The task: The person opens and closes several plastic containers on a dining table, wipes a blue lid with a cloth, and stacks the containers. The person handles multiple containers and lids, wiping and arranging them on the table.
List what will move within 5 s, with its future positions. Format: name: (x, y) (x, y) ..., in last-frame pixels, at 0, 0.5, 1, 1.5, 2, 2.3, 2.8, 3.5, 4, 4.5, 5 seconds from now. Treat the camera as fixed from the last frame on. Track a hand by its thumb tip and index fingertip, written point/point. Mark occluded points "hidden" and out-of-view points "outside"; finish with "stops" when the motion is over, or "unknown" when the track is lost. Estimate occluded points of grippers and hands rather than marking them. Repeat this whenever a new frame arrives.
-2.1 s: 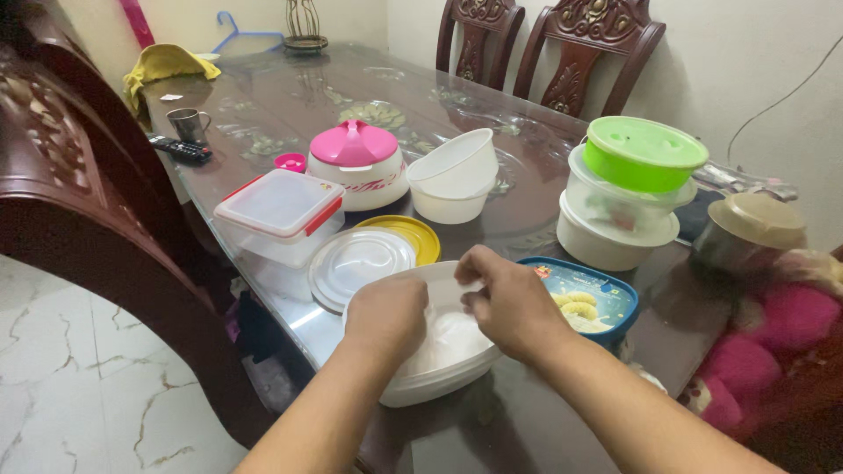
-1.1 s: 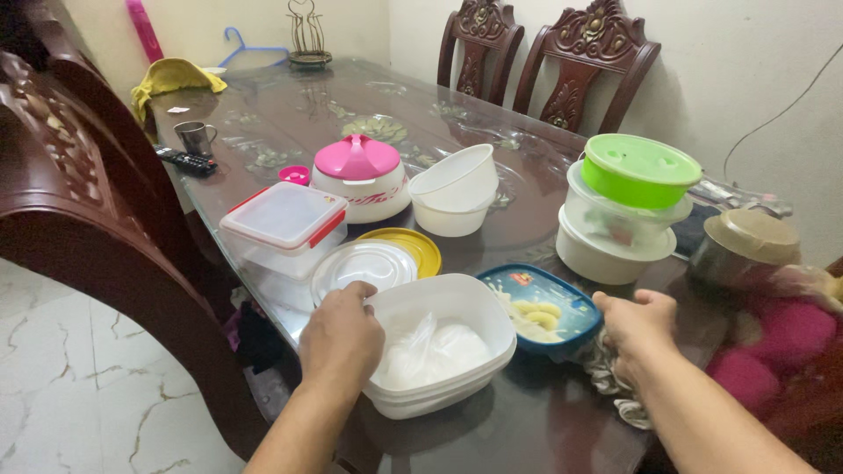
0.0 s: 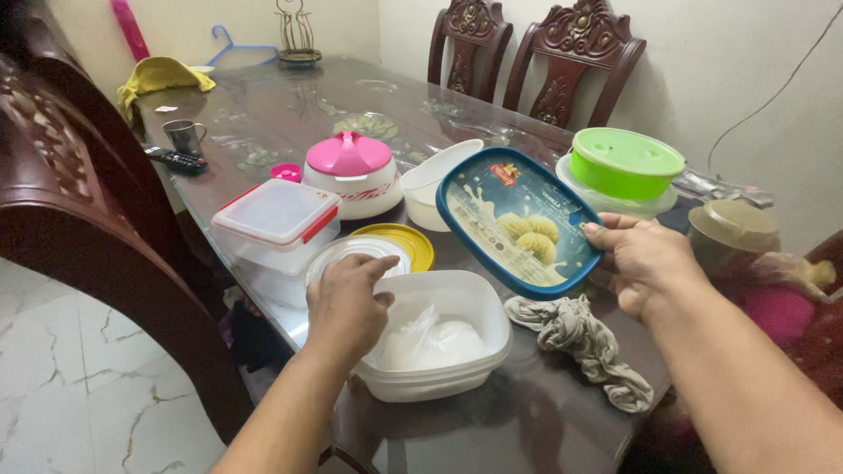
blue plastic lid with printed label: (519, 221) (447, 237) (427, 240) (484, 252) (532, 223) (575, 231) (583, 245) (511, 202) (518, 205) (547, 183) (495, 182)
grey-beige wiping cloth: (580, 342) (580, 342) (561, 317) (616, 188) (631, 200) (762, 206) (636, 146) (560, 212) (596, 115) (686, 214) (631, 280)
left hand: (397, 293)/(398, 253) (381, 222)/(395, 232) (388, 250)/(407, 236) (429, 224)/(467, 223) (508, 231)/(511, 197) (533, 250)/(533, 200) (540, 271)/(547, 211) (442, 192)/(487, 188) (436, 198)/(495, 191) (441, 163)/(521, 161) (367, 174)/(459, 161)
right hand: (588, 225)/(594, 215) (519, 266)/(516, 247) (560, 345)/(550, 333) (540, 212)/(528, 175) (536, 188)/(523, 166) (497, 223)/(492, 200) (511, 223)/(504, 200) (505, 261)/(498, 250) (516, 178)/(505, 168) (565, 142)/(558, 130) (518, 267)/(497, 258)

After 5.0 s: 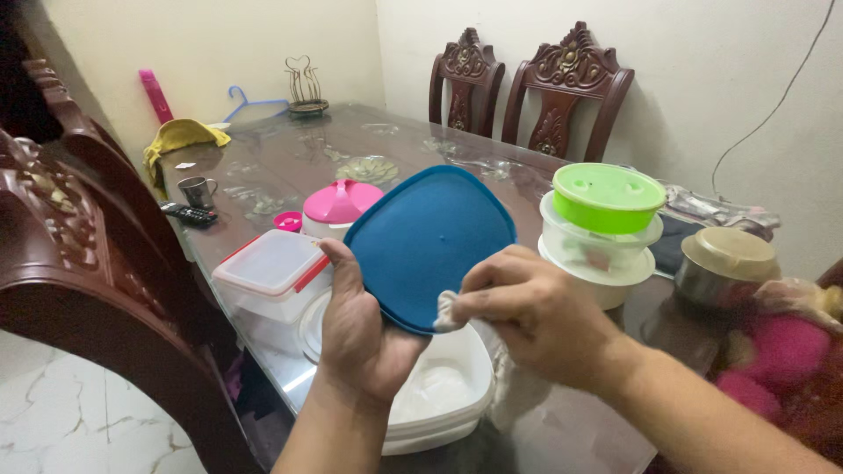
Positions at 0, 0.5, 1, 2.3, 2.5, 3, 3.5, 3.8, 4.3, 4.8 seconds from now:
blue plastic lid with printed label: (429, 248) (460, 293) (459, 275) (504, 289) (494, 291) (473, 179) (462, 222) (450, 219) (384, 248) (420, 299)
grey-beige wiping cloth: (507, 362) (571, 263) (526, 345) (558, 390) (557, 371) (542, 378) (533, 318) (496, 407) (516, 374) (507, 405)
left hand: (324, 239)/(417, 217) (373, 263)/(457, 241) (370, 264)/(453, 239) (488, 303)/(494, 254) (486, 305)/(490, 242) (449, 237)/(443, 175) (441, 197)/(462, 174) (361, 192)/(447, 221) (273, 238)/(363, 215) (321, 282)/(407, 267)
right hand: (479, 316)/(455, 309) (455, 238)/(433, 233) (488, 232)/(472, 226) (486, 248)/(455, 240) (509, 218)/(480, 216) (513, 272)/(520, 266) (487, 176)/(479, 162) (419, 280)/(391, 255) (497, 243)/(482, 236) (506, 281)/(496, 268)

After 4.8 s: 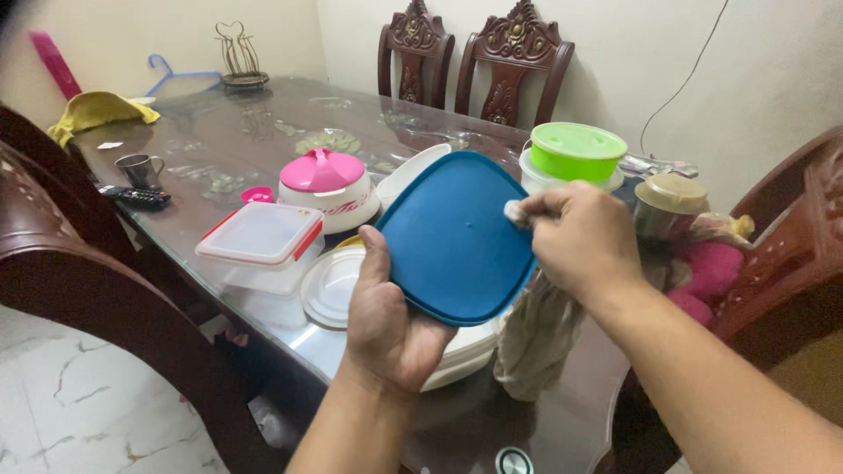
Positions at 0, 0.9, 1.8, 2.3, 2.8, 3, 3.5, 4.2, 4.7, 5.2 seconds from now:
blue plastic lid with printed label: (457, 237) (554, 276) (562, 341) (530, 331) (531, 340) (527, 336) (524, 342) (528, 341) (522, 337) (521, 324)
grey-beige wiping cloth: (537, 323) (599, 322) (609, 275) (592, 270) (571, 260) (559, 283) (508, 286) (530, 287) (561, 311) (560, 304)
left hand: (364, 228)/(439, 210) (537, 261)/(526, 243) (532, 393)/(561, 354) (563, 417)/(514, 343) (580, 400)/(453, 331) (581, 386)/(449, 339) (568, 388)/(450, 343) (578, 384)/(456, 337) (578, 380)/(455, 339) (547, 375)/(454, 334)
right hand: (528, 216)/(515, 207) (609, 212)/(607, 206) (585, 261)/(583, 247) (589, 246)/(581, 236) (589, 223)/(594, 220) (550, 296)/(539, 269) (514, 294)/(501, 280) (542, 306)/(534, 294) (543, 356)/(528, 347) (498, 356)/(477, 336)

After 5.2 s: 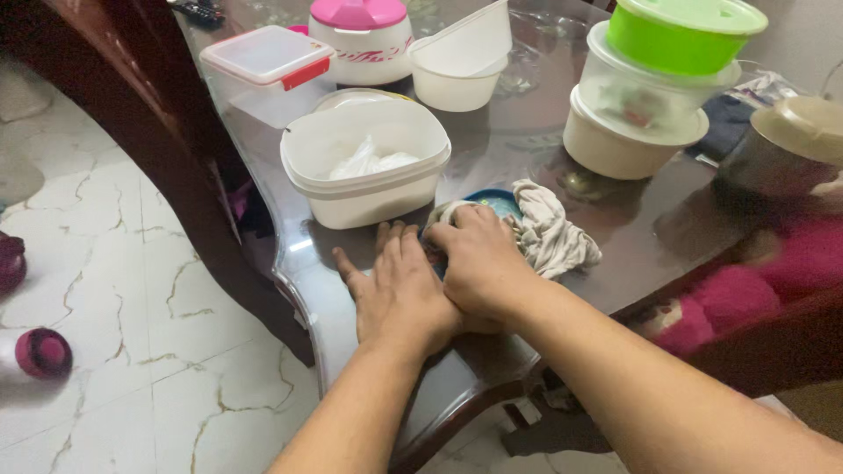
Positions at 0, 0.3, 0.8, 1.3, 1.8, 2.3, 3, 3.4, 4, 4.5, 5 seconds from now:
blue plastic lid with printed label: (485, 237) (473, 241) (480, 245) (479, 252) (483, 252) (481, 247) (479, 246) (476, 245) (481, 245) (476, 239) (463, 242)
grey-beige wiping cloth: (543, 230) (530, 232) (545, 226) (572, 216) (570, 253) (571, 249) (619, 195) (509, 244) (693, 131) (557, 236) (551, 234)
left hand: (491, 301)/(405, 222) (498, 329)/(391, 232) (506, 330)/(398, 219) (506, 323)/(400, 223) (489, 288)/(403, 224) (502, 322)/(396, 225) (502, 311)/(392, 214) (495, 306)/(389, 214) (492, 303)/(405, 220) (495, 308)/(396, 216) (496, 310)/(398, 220)
right hand: (446, 264)/(430, 235) (512, 313)/(471, 306) (470, 276)/(427, 236) (537, 256)/(540, 256) (490, 318)/(477, 310) (496, 312)/(486, 305) (649, 130)/(612, 110) (553, 218)/(552, 173) (738, 48)/(699, 22) (456, 255)/(447, 236) (476, 230)/(464, 216)

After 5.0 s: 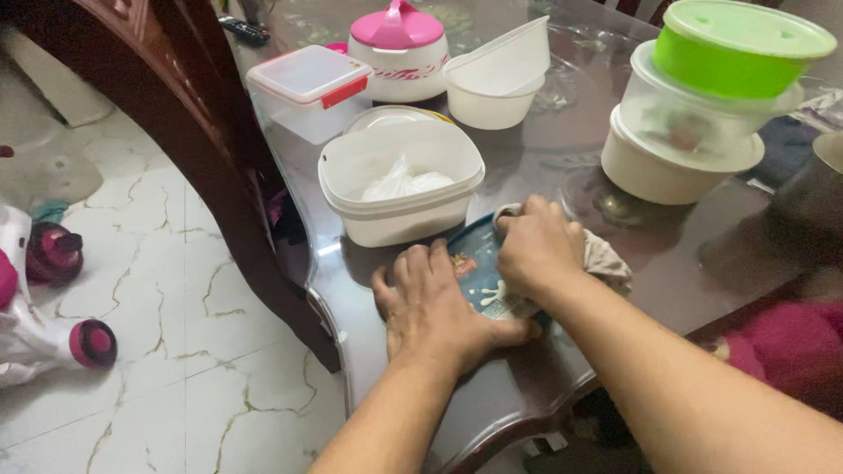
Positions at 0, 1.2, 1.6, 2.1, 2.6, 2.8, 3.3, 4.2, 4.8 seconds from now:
blue plastic lid with printed label: (498, 263) (507, 257) (513, 250) (507, 264) (507, 261) (516, 243) (513, 261) (516, 263) (509, 261)
grey-beige wiping cloth: (590, 255) (626, 241) (565, 270) (593, 224) (560, 224) (563, 255) (603, 335) (629, 311) (573, 228)
left hand: (531, 336)/(431, 238) (534, 323)/(430, 238) (512, 312)/(425, 231) (533, 329)/(429, 236) (532, 330)/(429, 236) (534, 316)/(427, 223) (533, 327)/(427, 230) stops
right hand: (510, 248)/(498, 233) (559, 233)/(547, 223) (469, 295)/(445, 279) (549, 239)/(528, 224) (525, 237)/(499, 218) (482, 272)/(452, 264) (569, 293)/(577, 295) (609, 276)/(578, 248) (587, 255)/(568, 231)

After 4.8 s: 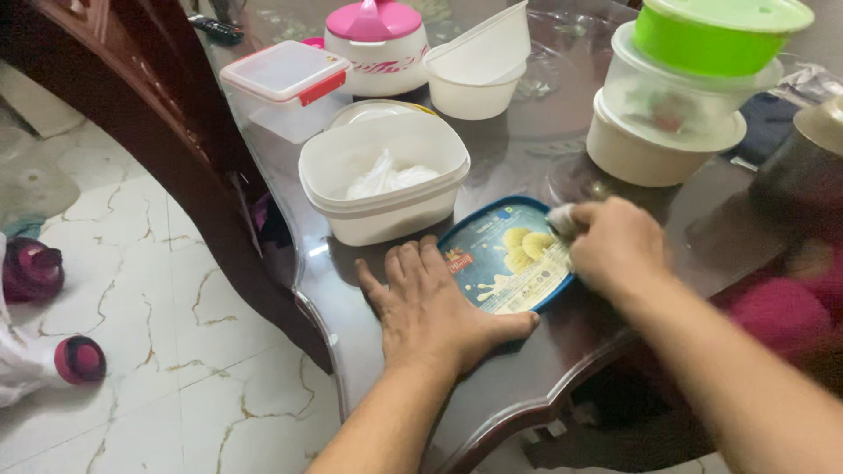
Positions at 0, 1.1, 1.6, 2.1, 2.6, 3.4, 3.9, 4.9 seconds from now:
blue plastic lid with printed label: (504, 259) (510, 272) (523, 258) (517, 272) (510, 268) (511, 262) (498, 267) (497, 267)
grey-beige wiping cloth: (566, 221) (584, 313) (584, 296) (584, 333) (582, 354) (558, 338) (631, 324) (628, 287)
left hand: (532, 323)/(417, 229) (541, 338)/(429, 224) (526, 337)/(415, 226) (547, 370)/(445, 228) (538, 338)/(451, 251) (522, 333)/(462, 258) (536, 310)/(504, 298) (530, 344)/(420, 220)
right hand: (582, 248)/(561, 224) (539, 226)/(520, 197) (495, 308)/(451, 291) (577, 305)/(539, 312) (560, 305)/(551, 286) (539, 309)/(545, 291) (648, 209)/(612, 219) (510, 247)/(514, 217)

